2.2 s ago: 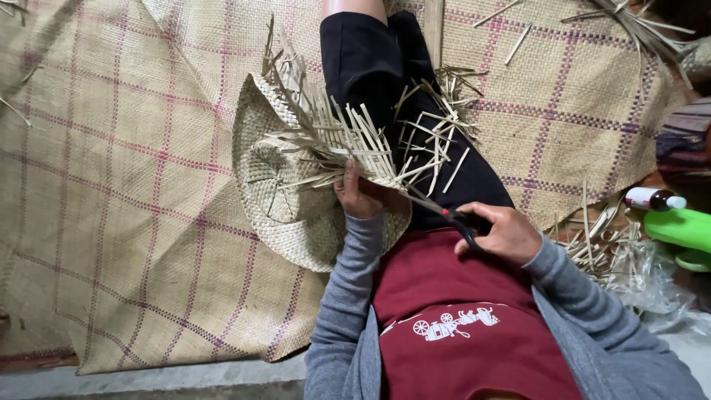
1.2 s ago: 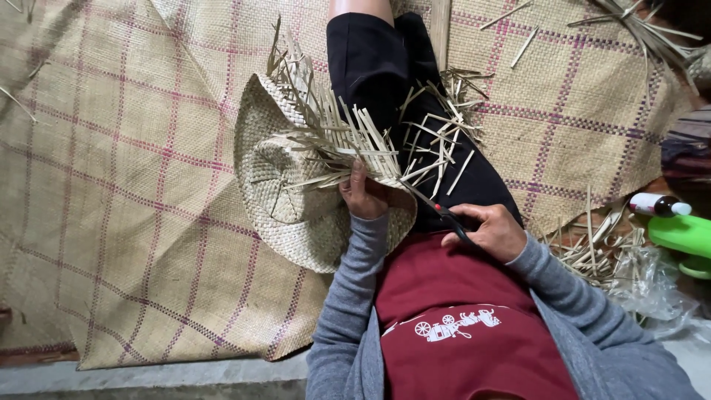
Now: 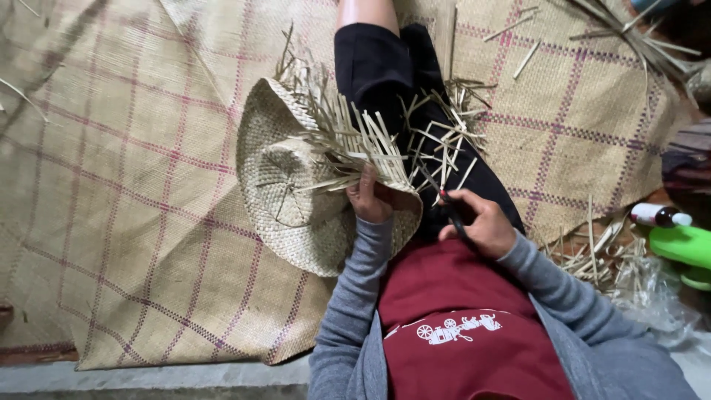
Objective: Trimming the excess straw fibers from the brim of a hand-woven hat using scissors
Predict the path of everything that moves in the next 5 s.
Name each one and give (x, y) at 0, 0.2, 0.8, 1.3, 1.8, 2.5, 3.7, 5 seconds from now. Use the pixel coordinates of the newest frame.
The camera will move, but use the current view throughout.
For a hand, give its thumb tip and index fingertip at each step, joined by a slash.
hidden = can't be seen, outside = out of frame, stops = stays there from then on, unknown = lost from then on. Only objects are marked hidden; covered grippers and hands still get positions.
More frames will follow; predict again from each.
woven straw hat: (314, 181) (317, 173) (326, 170) (322, 173) (327, 171) (320, 164) (323, 173) (313, 178)
black-handled scissors with red pivot: (444, 198) (438, 188) (435, 189) (439, 187) (448, 169) (445, 168) (443, 213) (441, 208)
left hand: (368, 172)/(359, 162) (371, 163)/(376, 167) (355, 133)/(360, 131) (359, 134)/(371, 140) (408, 157)/(408, 147) (417, 205)/(413, 170) (351, 167)/(348, 172) (389, 176)/(387, 181)
right hand: (432, 237)/(437, 201) (413, 212)/(423, 177) (415, 211)/(419, 180) (427, 208)/(428, 175) (428, 193)/(436, 159) (435, 184)/(430, 157) (436, 251)/(442, 210) (444, 237)/(447, 209)

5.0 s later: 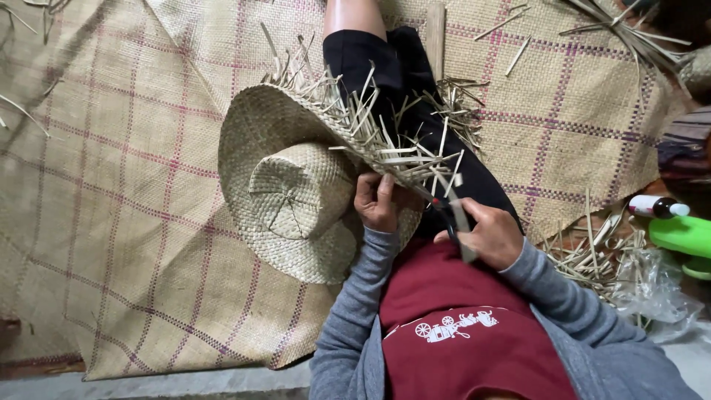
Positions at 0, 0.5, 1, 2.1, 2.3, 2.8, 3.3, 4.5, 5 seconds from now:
black-handled scissors with red pivot: (440, 207) (451, 213) (435, 189) (445, 214) (444, 210) (441, 217) (439, 217) (444, 212) (453, 206)
left hand: (387, 177)/(385, 182) (360, 174)/(358, 180) (376, 169)/(373, 173) (372, 161)/(383, 172) (376, 181)/(372, 171) (368, 188)/(358, 181) (370, 189)/(361, 183) (374, 171)/(372, 168) (338, 169)/(345, 165)
right hand: (445, 236)/(447, 208) (453, 249)/(453, 215) (411, 213)/(422, 176) (445, 247)/(452, 210) (445, 245)/(453, 213) (442, 250)/(448, 219) (442, 249)/(446, 225) (446, 239)/(457, 207) (448, 239)/(457, 206)

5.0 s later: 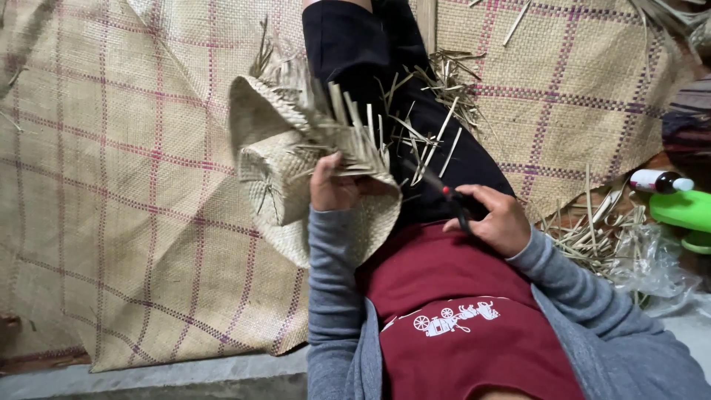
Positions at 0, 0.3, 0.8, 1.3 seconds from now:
black-handled scissors with red pivot: (449, 193) (441, 192) (434, 191) (438, 201)
left hand: (330, 155)/(337, 149) (320, 163)/(329, 151) (345, 157)/(372, 164) (344, 162)/(366, 154)
right hand: (444, 227)/(453, 193) (437, 225)/(446, 192) (435, 218)/(446, 190) (442, 233)/(438, 210)

